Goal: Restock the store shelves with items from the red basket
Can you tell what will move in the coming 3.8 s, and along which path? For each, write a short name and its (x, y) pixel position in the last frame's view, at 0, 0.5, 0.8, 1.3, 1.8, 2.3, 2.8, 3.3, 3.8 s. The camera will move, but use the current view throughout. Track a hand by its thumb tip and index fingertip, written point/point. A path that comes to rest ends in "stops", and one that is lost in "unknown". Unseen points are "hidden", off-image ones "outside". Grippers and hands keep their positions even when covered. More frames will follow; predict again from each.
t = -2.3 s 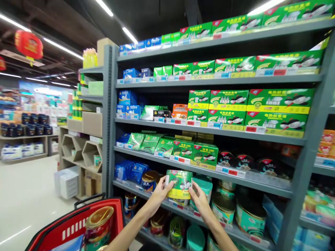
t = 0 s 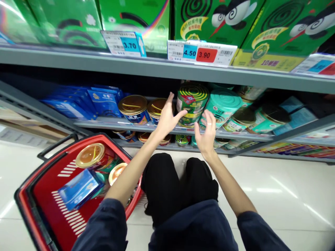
blue and red price tag: hidden (186, 128) (182, 127) (182, 128) (183, 128) (181, 128) (189, 130) (190, 130) (193, 130)
left hand: (187, 111)/(177, 95) (173, 126)/(173, 123) (174, 126)/(174, 125) (175, 126)/(175, 125) (175, 126)/(175, 125) (173, 125)/(174, 123) (180, 125)/(181, 124) (187, 127)/(186, 127) (189, 129)/(187, 128)
right hand: (197, 123)/(203, 109) (195, 130)/(194, 128) (190, 129)/(188, 129) (188, 128)/(187, 129) (188, 128)/(186, 131) (187, 125)/(187, 129) (199, 133)/(199, 128) (200, 128)/(199, 131) (198, 128)/(199, 131)

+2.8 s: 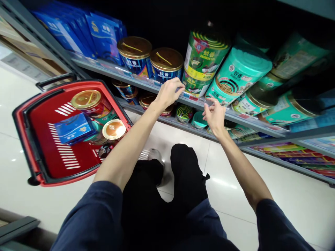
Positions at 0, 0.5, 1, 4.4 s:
red can with gold lid: (90, 103) (90, 103) (90, 103) (162, 116)
blue and red price tag: (193, 98) (194, 99) (196, 101) (212, 99)
left hand: (184, 89)/(185, 90) (191, 94)/(191, 96) (193, 97)/(191, 97) (164, 140)/(139, 90)
right hand: (203, 103)/(205, 100) (205, 99)/(203, 103) (204, 98)/(203, 103) (179, 161)/(196, 112)

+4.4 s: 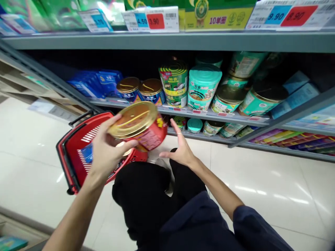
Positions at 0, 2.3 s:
red can with gold lid: (140, 127) (172, 119)
red shopping basket: (89, 152) (72, 245)
left hand: (141, 142)/(122, 115) outside
right hand: (157, 156)/(169, 120) (190, 128)/(178, 120)

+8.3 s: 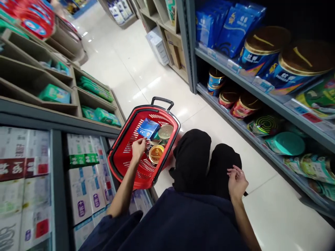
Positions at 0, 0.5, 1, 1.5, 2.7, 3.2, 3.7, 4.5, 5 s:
red can with gold lid: (157, 154) (159, 151) (126, 153) hidden (216, 98) (226, 91) (229, 91) stops
left hand: (146, 139)/(149, 139) (161, 158)/(161, 143) (118, 160)/(126, 128) unknown
right hand: (234, 167)/(233, 165) (232, 175)/(230, 171) (213, 161)/(209, 153) unknown

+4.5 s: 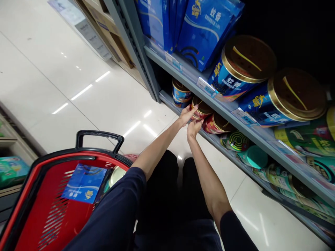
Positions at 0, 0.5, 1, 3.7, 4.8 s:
teal mosquito coil can: (117, 178) (117, 178) (117, 178) (111, 198) hidden
right hand: (195, 118)/(202, 117) (197, 121)/(203, 116) (195, 142)/(195, 138) (204, 176)/(201, 173) unknown

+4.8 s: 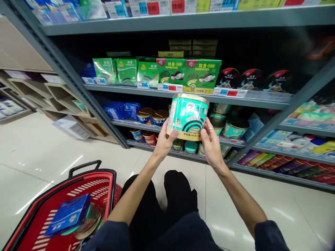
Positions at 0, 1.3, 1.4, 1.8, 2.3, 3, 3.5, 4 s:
teal mosquito coil can: (187, 117) (200, 158) (200, 162) (214, 145) (223, 127) (247, 136) (252, 124) (243, 117)
left hand: (175, 129)/(175, 118) (192, 161)/(188, 149) (192, 163)/(189, 153) (209, 148)/(204, 140) (217, 135)/(213, 126) (240, 143)/(236, 131) (244, 130)/(238, 117) (242, 120)/(236, 110)
right hand: (202, 128)/(204, 115) (207, 164)/(204, 154) (208, 168)/(206, 157) (225, 149)/(220, 144) (228, 135)/(230, 125) (253, 145)/(260, 134) (261, 132)/(263, 119) (253, 118)/(254, 111)

